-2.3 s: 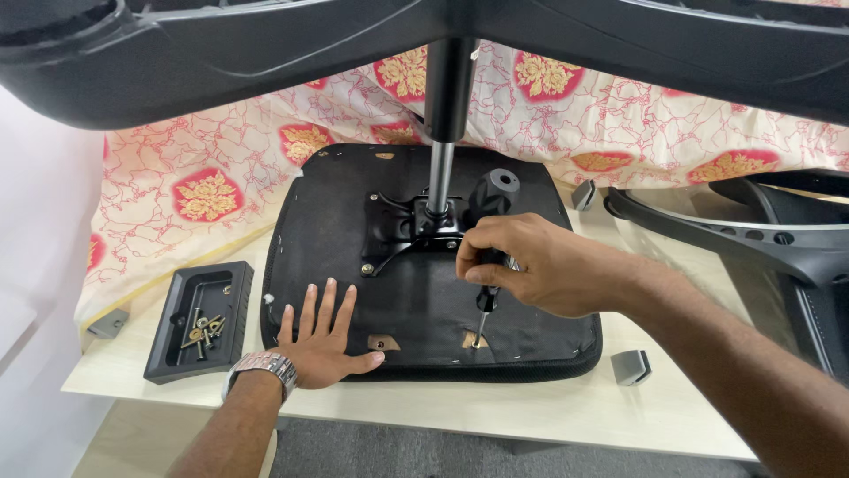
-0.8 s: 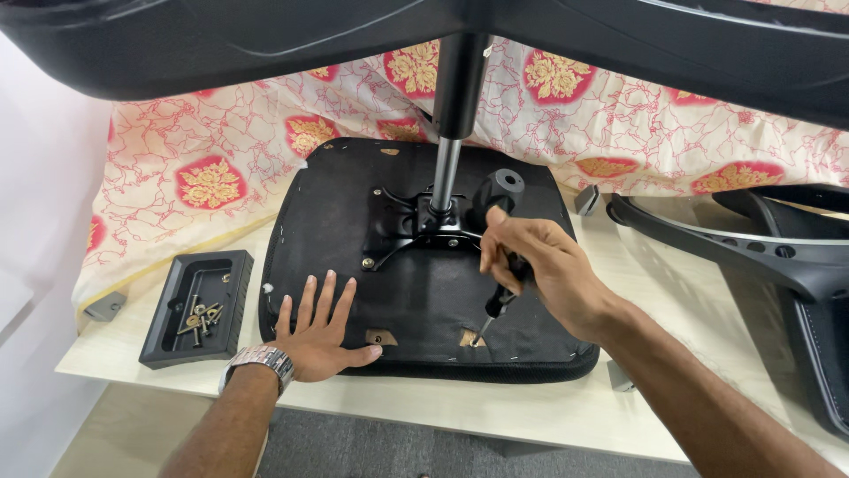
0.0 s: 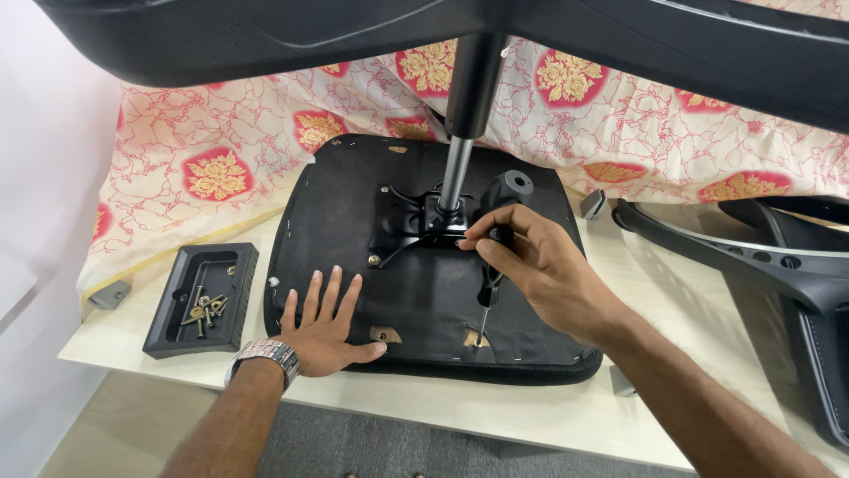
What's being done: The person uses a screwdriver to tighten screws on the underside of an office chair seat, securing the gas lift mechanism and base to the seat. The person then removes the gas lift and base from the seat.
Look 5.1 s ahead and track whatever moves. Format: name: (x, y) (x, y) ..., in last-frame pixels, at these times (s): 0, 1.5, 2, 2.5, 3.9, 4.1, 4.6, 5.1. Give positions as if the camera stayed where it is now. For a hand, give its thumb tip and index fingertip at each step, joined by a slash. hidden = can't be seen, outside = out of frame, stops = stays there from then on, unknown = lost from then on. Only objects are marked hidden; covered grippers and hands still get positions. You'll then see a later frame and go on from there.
black-handled screwdriver: (490, 284) (494, 282) (500, 277) (502, 281) (505, 307) (502, 307) (499, 290) (498, 283)
right hand: (484, 251)/(476, 244) (512, 227)/(480, 258) (520, 204)/(492, 247) (498, 194)/(481, 224) (489, 272)/(510, 252) (496, 293)/(524, 280) (483, 258)/(475, 234) (515, 250)/(500, 229)

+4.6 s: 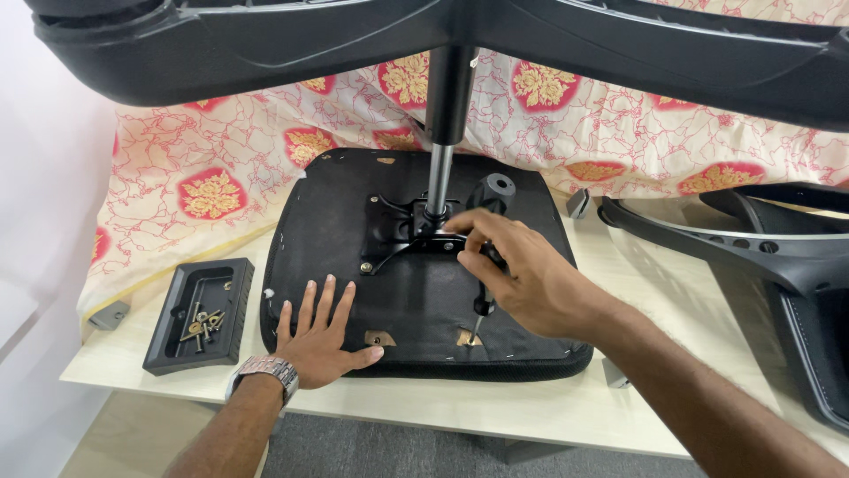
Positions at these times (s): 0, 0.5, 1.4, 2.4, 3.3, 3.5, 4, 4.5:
black-handled screwdriver: (486, 293) (482, 287) (484, 283) (502, 285) (485, 288) (494, 300) (496, 290) (492, 285)
right hand: (468, 264)/(460, 240) (496, 254)/(482, 234) (500, 215)/(468, 255) (482, 221)/(496, 267) (499, 289)/(480, 266) (458, 280)/(461, 256) (497, 285)/(502, 266) (472, 261)/(512, 272)

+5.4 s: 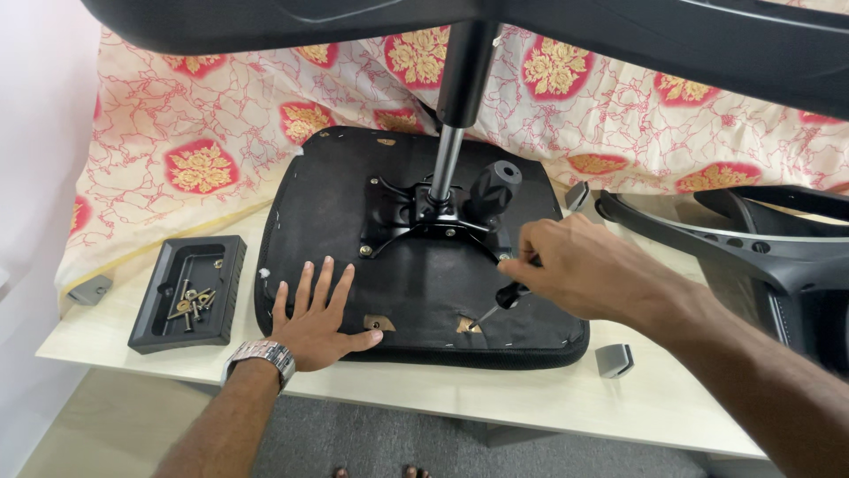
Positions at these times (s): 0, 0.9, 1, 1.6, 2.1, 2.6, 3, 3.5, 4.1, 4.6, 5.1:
black-handled screwdriver: (509, 293) (494, 281) (495, 284) (507, 286) (507, 295) (510, 290) (494, 274) (495, 276) (498, 268) (498, 269) (487, 273)
small metal screw: (468, 329) (469, 330) (470, 332) (475, 327) (478, 328) stops
right hand: (520, 276)/(547, 283) (513, 284)/(489, 268) (498, 285)/(475, 256) (509, 242)/(476, 238) (475, 279)/(488, 284) (498, 273)/(508, 266) (493, 288)/(480, 248) (474, 233)/(485, 250) (513, 209)/(487, 229) (516, 194)/(486, 229) (499, 208)/(471, 239)

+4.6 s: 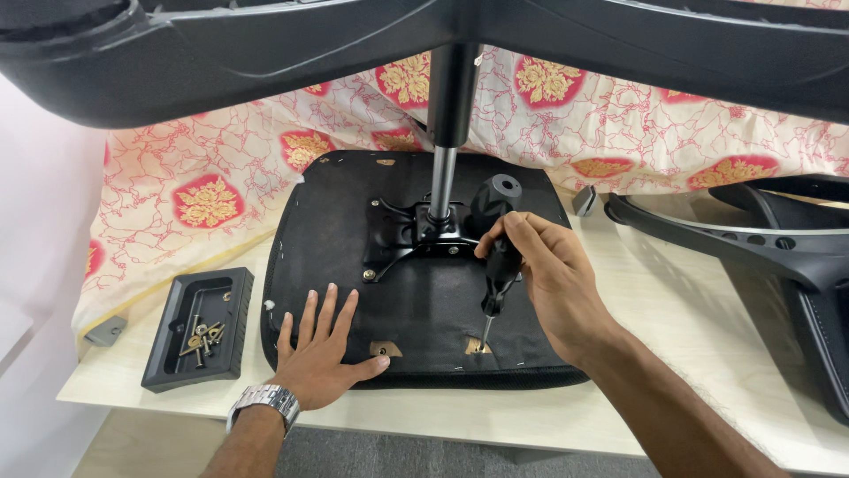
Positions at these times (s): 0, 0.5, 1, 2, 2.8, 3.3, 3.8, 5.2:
black-handled screwdriver: (495, 292) (481, 300) (476, 300) (532, 286) (506, 293) (504, 274) (475, 285) (498, 289)
left hand: (385, 365)/(353, 296) (387, 364)/(353, 294) (468, 264)/(468, 235) (577, 271)/(546, 325) (553, 254)/(523, 266) (535, 261)/(532, 284) (519, 241)/(504, 302) (529, 267)/(506, 272)
right hand: (509, 212)/(481, 250) (489, 231)/(463, 264) (480, 240)/(454, 261) (538, 347)/(557, 320) stops

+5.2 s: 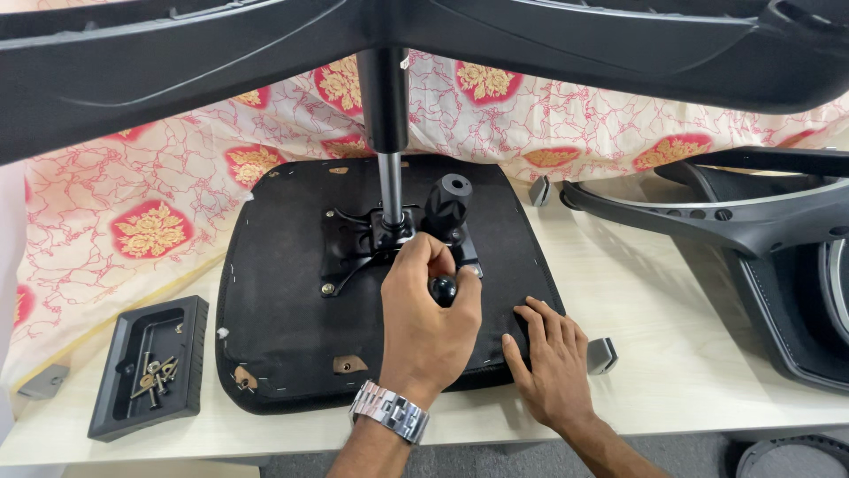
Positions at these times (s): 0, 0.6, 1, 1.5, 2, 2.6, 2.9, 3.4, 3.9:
black-handled screwdriver: (443, 291) (428, 279) (426, 283) (462, 269) (412, 294) (443, 304) (431, 304) (447, 295) (422, 278)
left hand: (472, 265)/(450, 273) (452, 263)/(440, 274) (466, 260)/(466, 277) (493, 263)/(474, 270) (457, 253)/(455, 300) (470, 255)/(441, 280) (447, 234)/(460, 265) (448, 234)/(469, 254) (452, 261)/(448, 291)

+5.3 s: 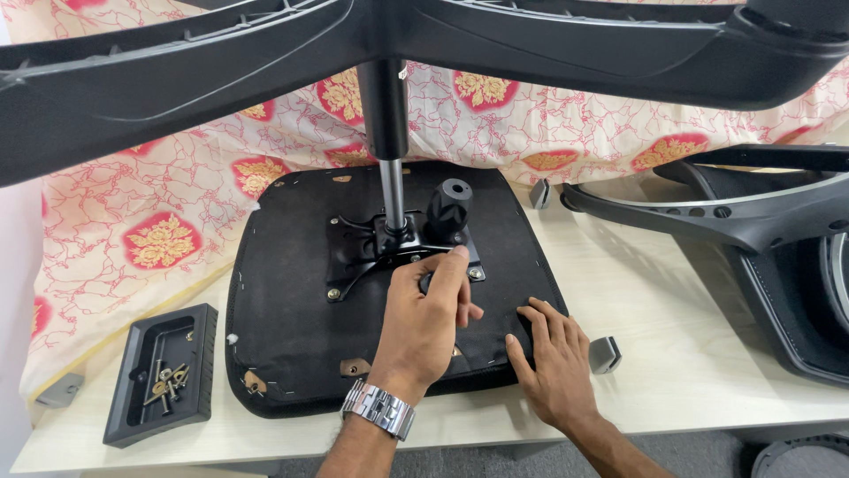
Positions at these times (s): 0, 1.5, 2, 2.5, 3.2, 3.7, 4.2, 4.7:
black-handled screwdriver: (427, 285) (477, 304) (528, 312) (542, 327) (538, 317) (510, 334) (498, 346) (484, 355)
small metal screw: hidden hidden (444, 344) (449, 344) (421, 334) (298, 320) (270, 304) hidden
left hand: (461, 251)/(467, 306) (536, 301)/(461, 304) (446, 366)/(436, 328) (458, 352)/(454, 353) (416, 315)/(412, 357) (289, 315)/(289, 322) (271, 321)/(269, 334) (298, 305)/(299, 317)
right hand: (510, 340)/(525, 311) (451, 343)/(454, 328) (525, 297)/(506, 304) (544, 309)/(529, 313) (540, 298)/(526, 305) (508, 301)/(502, 322) (502, 311)/(494, 331) (496, 315)/(470, 333)

